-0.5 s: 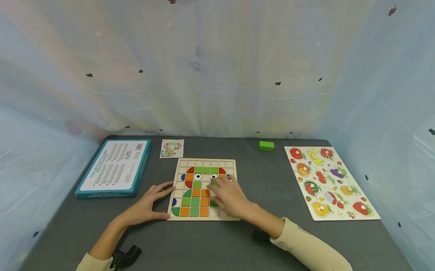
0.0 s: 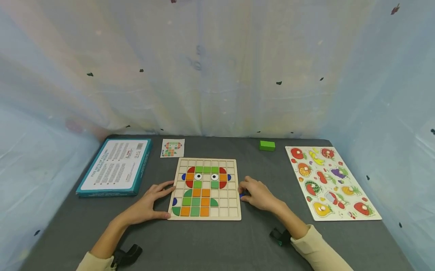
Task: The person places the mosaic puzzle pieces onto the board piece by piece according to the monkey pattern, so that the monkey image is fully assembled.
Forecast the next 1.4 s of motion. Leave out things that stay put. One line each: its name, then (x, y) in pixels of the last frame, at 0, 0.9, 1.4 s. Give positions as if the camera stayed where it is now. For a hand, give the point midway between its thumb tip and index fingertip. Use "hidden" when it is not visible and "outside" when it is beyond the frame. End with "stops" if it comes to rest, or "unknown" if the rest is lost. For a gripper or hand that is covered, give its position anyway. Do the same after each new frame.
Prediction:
small blue semicircle puzzle piece: (242, 196) (203, 195) (180, 194)
right hand: (237, 198) (186, 197) (176, 191)

